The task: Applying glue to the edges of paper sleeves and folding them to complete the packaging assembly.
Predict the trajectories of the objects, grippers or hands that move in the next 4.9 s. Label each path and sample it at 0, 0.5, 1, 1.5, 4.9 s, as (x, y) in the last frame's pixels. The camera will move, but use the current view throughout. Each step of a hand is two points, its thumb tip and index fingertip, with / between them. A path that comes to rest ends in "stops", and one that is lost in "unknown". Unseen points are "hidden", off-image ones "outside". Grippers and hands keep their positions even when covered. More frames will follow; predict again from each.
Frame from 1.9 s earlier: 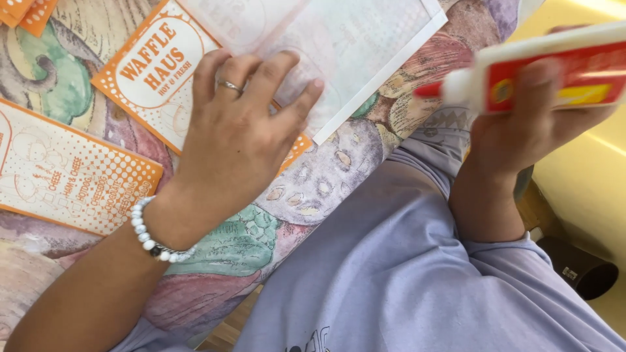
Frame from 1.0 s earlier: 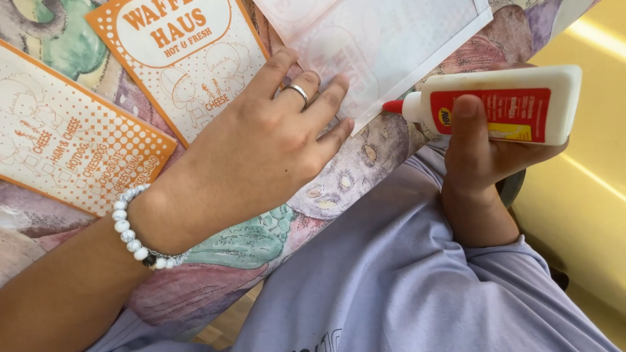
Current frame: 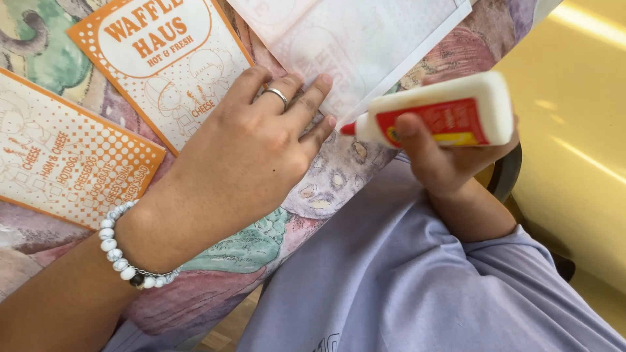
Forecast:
white glue bottle with red nozzle: (435, 114) (476, 91) (482, 96) (536, 62) outside
orange and white Waffle Haus paper sleeve: (342, 34) (341, 36) (345, 34) (346, 32) (388, 32)
left hand: (311, 144)/(326, 119) (310, 141)/(327, 118) (307, 142)/(327, 122) (305, 136)/(324, 122) (351, 198)/(326, 157)
right hand: (402, 114)/(504, 114) (452, 87)/(519, 98) (452, 89)/(536, 93) (519, 46)/(599, 51) outside/(468, 6)

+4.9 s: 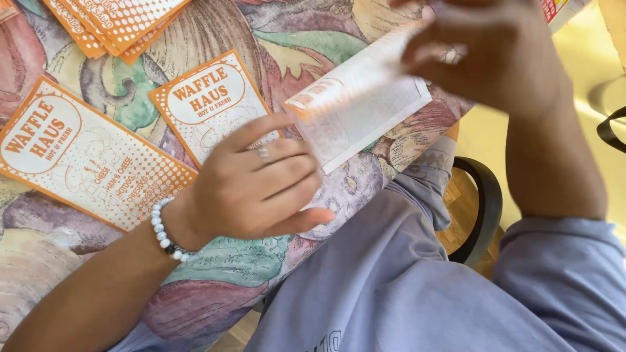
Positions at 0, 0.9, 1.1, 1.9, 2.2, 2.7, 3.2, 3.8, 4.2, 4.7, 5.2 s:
orange and white Waffle Haus paper sleeve: (360, 98) (428, 63) (463, 85) (433, 139) (428, 149) (418, 138) (425, 137) (407, 122) (416, 139) (412, 119) (412, 102)
left hand: (331, 208)/(315, 181) (356, 91)/(353, 84) (376, 121)/(371, 112) (402, 134)/(398, 120) (401, 134)/(402, 125) (379, 116)/(374, 105) (393, 125)/(393, 113) (344, 130)/(349, 114) (375, 113)/(367, 108) (352, 88)/(341, 86) (341, 72)/(335, 68)
right hand: (395, 71)/(418, 82) (498, 129)/(520, 52) (508, 93)/(574, 36) (465, 112)/(610, 42) (473, 125)/(581, 39) (480, 102)/(597, 33) (437, 136)/(443, 83) (425, 136)/(533, 27) (450, 129)/(561, 21) (472, 94)/(596, 13) (500, 71)/(602, 9)

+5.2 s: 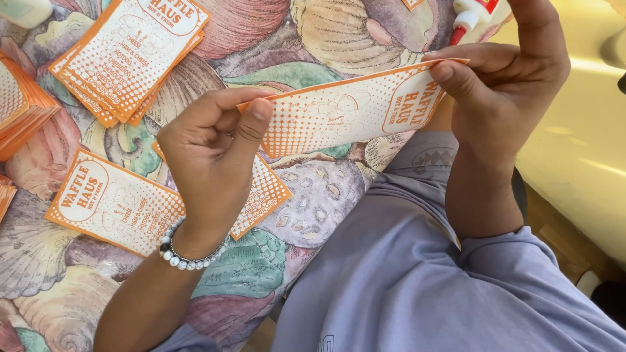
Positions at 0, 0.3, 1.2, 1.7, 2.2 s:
orange and white Waffle Haus paper sleeve: (347, 110) (353, 114) (346, 110) (350, 99) (352, 94)
left hand: (266, 101)/(268, 99) (264, 100)/(267, 95) (353, 169)/(327, 118) (346, 159)/(320, 121) (341, 159)/(318, 121)
right hand: (433, 64)/outside (436, 63)/outside (341, 108)/(324, 78) (360, 86)/(354, 59) (365, 80)/(356, 38)

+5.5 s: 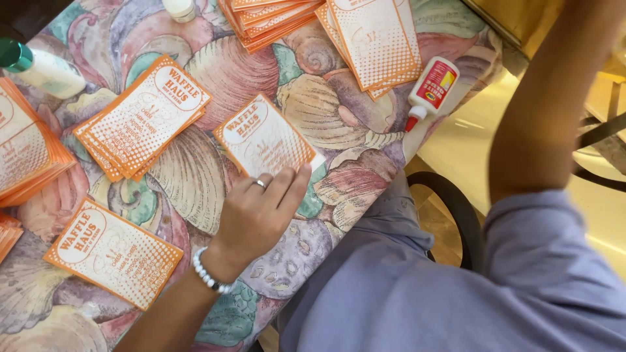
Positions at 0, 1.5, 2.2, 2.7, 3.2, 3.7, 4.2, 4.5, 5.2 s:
white glue bottle with red nozzle: (434, 86) (434, 86) (434, 86) (434, 86) (449, 96) (442, 134) (389, 198) (361, 199) (387, 185)
orange and white Waffle Haus paper sleeve: (268, 147) (313, 87) (319, 105) (314, 135) (312, 135) (310, 130) (308, 140) (314, 145) (321, 158)
left hand: (290, 179)/(306, 165) (314, 139)/(320, 135) (289, 152)/(304, 127) (293, 191)/(317, 162) (312, 199)/(320, 152) (312, 189)/(318, 148) (309, 194)/(323, 162) (308, 202)/(320, 163) (314, 203)/(322, 163)

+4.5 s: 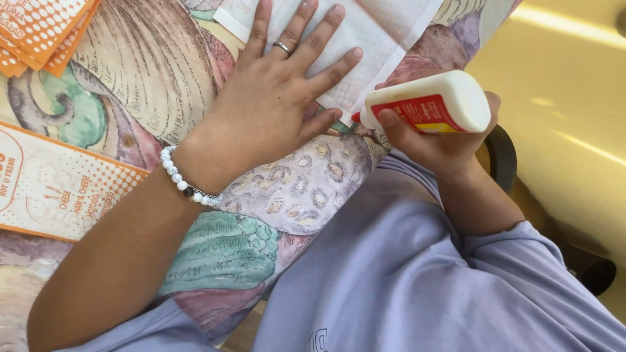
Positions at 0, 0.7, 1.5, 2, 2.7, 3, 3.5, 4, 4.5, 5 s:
white glue bottle with red nozzle: (425, 106) (461, 84) (479, 69) (480, 52) (513, 34) (504, 39) (542, 56) (520, 85) (437, 101) (396, 131)
orange and white Waffle Haus paper sleeve: (347, 20) (355, 45) (355, 50) (355, 40) (349, 41) (347, 40) (344, 36) (328, 58) (311, 39) (320, 45)
left hand: (342, 113)/(362, 50) (348, 114)/(363, 51) (348, 114)/(364, 50) (346, 115)/(365, 50) (347, 115)/(365, 49) (345, 114)/(364, 50) (316, 78)/(310, 12) (341, 125)/(358, 45) (325, 115)/outside (319, 125)/(308, 6)
right hand: (382, 108)/(418, 83) (425, 81)/(481, 68) (445, 65)/(507, 53) (450, 51)/(501, 41) (483, 24)/(546, 18) (476, 31)/(537, 32) (549, 45)/(561, 30) (488, 80)/(524, 60) (408, 101)/(433, 78) (368, 130)/(392, 100)

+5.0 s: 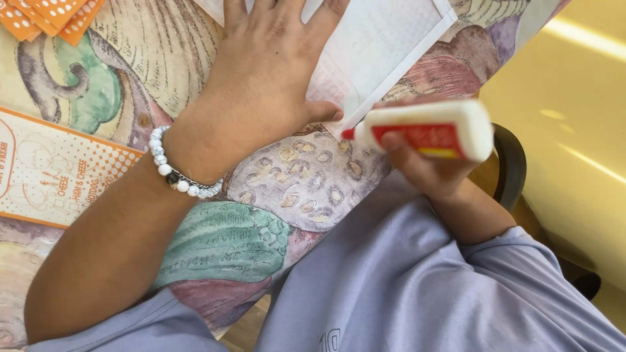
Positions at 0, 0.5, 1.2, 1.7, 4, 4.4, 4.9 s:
white glue bottle with red nozzle: (425, 132) (420, 140) (534, 46) (542, 35) hidden hidden hidden
orange and white Waffle Haus paper sleeve: (352, 34) (356, 42) (357, 41) (357, 42) (389, 74) (403, 72) (450, 19)
left hand: (341, 119)/outside (341, 119)/outside (343, 120)/outside (342, 122)/outside (329, 10)/(321, 53) (353, 75)/(334, 54) (380, 66)/(372, 57)
right hand: (391, 129)/(420, 99) (386, 135)/(406, 106) (502, 34)/(579, 34) (512, 23)/(585, 23) (454, 24)/(462, 23) (451, 104)/(455, 69) (521, 16)/outside

